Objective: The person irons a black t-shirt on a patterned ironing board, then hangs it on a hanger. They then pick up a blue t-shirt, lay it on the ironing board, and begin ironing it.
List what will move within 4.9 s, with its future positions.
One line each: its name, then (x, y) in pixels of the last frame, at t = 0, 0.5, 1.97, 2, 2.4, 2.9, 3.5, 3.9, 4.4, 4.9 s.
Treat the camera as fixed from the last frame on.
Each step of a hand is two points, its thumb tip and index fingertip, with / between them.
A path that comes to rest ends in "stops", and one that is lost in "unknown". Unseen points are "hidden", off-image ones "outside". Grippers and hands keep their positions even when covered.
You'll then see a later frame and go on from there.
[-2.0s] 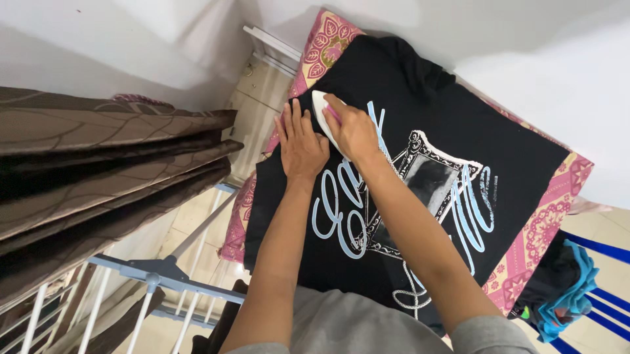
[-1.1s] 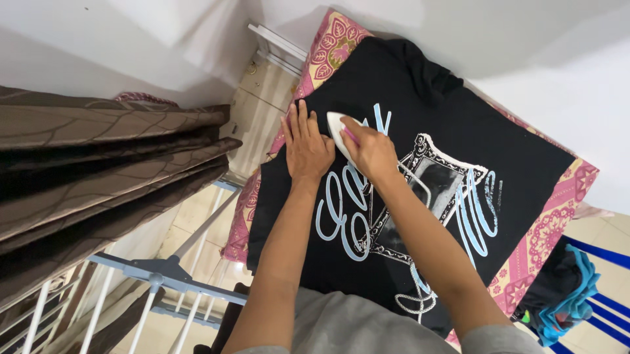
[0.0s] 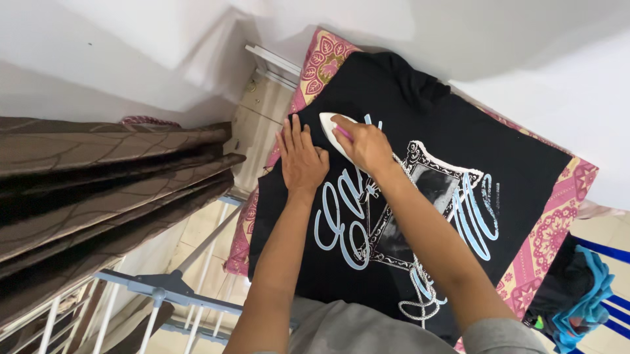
white and pink iron: (343, 137) (330, 130) (353, 135) (353, 134) (366, 102) (362, 93) (370, 195) (361, 190) (374, 228) (387, 254)
left hand: (320, 149)/(304, 125) (317, 148)/(295, 119) (326, 135)/(315, 106) (330, 131)/(320, 102) (340, 122)/(325, 96) (340, 123)/(324, 96) (338, 173)/(329, 147) (340, 183)/(335, 156) (345, 211)/(335, 186) (360, 242)/(342, 218)
right hand: (334, 131)/(334, 118) (321, 126)/(319, 112) (350, 127)/(350, 112) (351, 125)/(352, 111) (360, 93)/(360, 80) (358, 78)/(359, 67) (364, 190)/(366, 175) (358, 180)/(361, 167) (370, 232)/(381, 209) (385, 261)/(392, 238)

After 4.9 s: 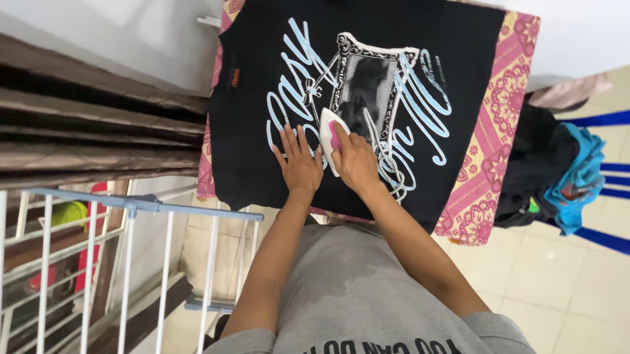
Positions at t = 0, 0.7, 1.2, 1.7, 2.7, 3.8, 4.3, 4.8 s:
white and pink iron: (336, 141) (354, 153) (309, 106) (280, 60) (267, 25) (273, 18) (270, 25) (304, 9)
left hand: (320, 148)/(297, 127) (320, 141)/(295, 127) (289, 101)/(270, 79) (284, 99)/(267, 77) (280, 64)/(259, 46) (278, 64)/(256, 45) (278, 63)/(257, 44) (277, 58)/(261, 41)
right hand: (336, 149)/(336, 123) (351, 153)/(347, 133) (305, 104)/(296, 89) (273, 52)/(267, 35) (263, 24)/(252, 10) (267, 13)/outside (267, 19)/(258, 5) outside

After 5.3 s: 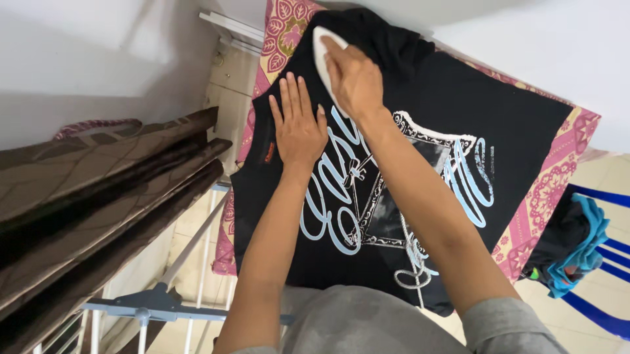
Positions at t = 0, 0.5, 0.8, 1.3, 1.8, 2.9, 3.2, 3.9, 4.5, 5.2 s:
white and pink iron: (334, 67) (353, 112) (348, 131) (348, 131) (348, 131) (340, 83) (364, 144) (398, 107) (432, 110) (487, 108)
left hand: (320, 107)/(297, 78) (321, 107)/(300, 76) (326, 108)/(298, 75) (344, 184)/(322, 157) (346, 219)/(333, 189) (306, 147)/(288, 117) (308, 148)/(290, 118) (386, 74)/(379, 47) (383, 71)/(375, 48) (449, 135)/(451, 99)
right hand: (328, 55)/(322, 37) (348, 109)/(350, 85) (453, 177)/(459, 158) (422, 285)/(418, 284) (413, 298)/(412, 290) (351, 76)/(345, 45) (369, 137)/(375, 115) (405, 101)/(412, 78) (444, 101)/(454, 82) (506, 95)/(520, 77)

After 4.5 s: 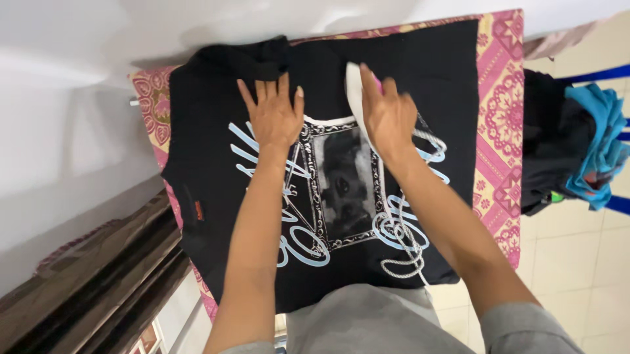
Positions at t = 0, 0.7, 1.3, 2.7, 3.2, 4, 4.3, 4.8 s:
white and pink iron: (364, 100) (422, 67) (454, 96) (460, 285) (461, 291) (510, 288) (526, 284) (477, 292)
left hand: (299, 89)/(282, 70) (397, 112)/(381, 78) (399, 119)/(384, 88) (421, 321)/(422, 297) (422, 306)/(415, 283) (466, 319)/(467, 303) (481, 323)/(479, 293) (473, 323)/(461, 297)
right hand: (367, 88)/(364, 67) (431, 47)/(433, 24) (461, 81)/(466, 60) (468, 289)/(470, 270) (468, 296)/(472, 278) (524, 294)/(533, 274) (544, 292)/(553, 272) (486, 301)/(487, 279)

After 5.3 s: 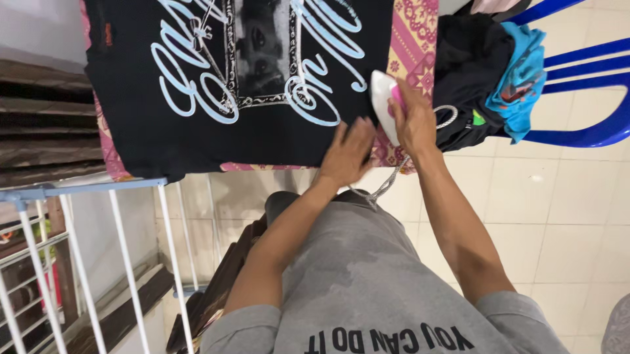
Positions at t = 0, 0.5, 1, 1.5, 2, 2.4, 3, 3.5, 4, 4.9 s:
white and pink iron: (390, 106) (328, 148) (330, 149) (329, 130) (328, 126) (318, 130) (278, 121) (253, 126) (205, 130) (235, 132)
left hand: (376, 164)/(374, 136) (304, 152)/(294, 134) (298, 158)/(270, 136) (299, 158)/(268, 137) (299, 158)/(273, 135) (282, 153)/(265, 130) (263, 145)/(237, 117) (262, 154)/(232, 134) (163, 132)/(156, 121) (165, 136)/(152, 119)
right hand: (392, 100)/(400, 80) (329, 147)/(322, 130) (325, 146)/(324, 132) (327, 128)/(326, 114) (323, 121)/(324, 105) (312, 119)/(312, 103) (271, 117)/(273, 100) (246, 119)/(246, 101) (200, 126)/(197, 108) (235, 133)/(228, 120)

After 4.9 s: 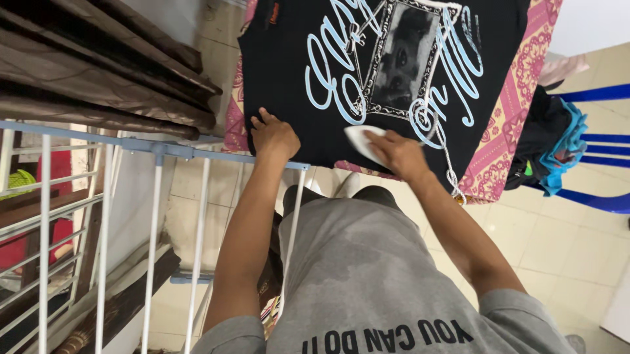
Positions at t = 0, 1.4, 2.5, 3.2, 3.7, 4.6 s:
white and pink iron: (371, 145) (479, 122) (469, 113) (455, 112) (438, 124) (410, 103)
left hand: (285, 133)/(270, 114) (411, 146)/(409, 120) (434, 105)/(430, 75) (424, 96)/(423, 67) (396, 82)/(390, 54) (375, 66)/(364, 39)
right hand: (371, 146)/(367, 133) (484, 109)/(490, 95) (477, 103)/(486, 90) (463, 100)/(469, 88) (442, 116)/(447, 102) (410, 99)/(413, 83)

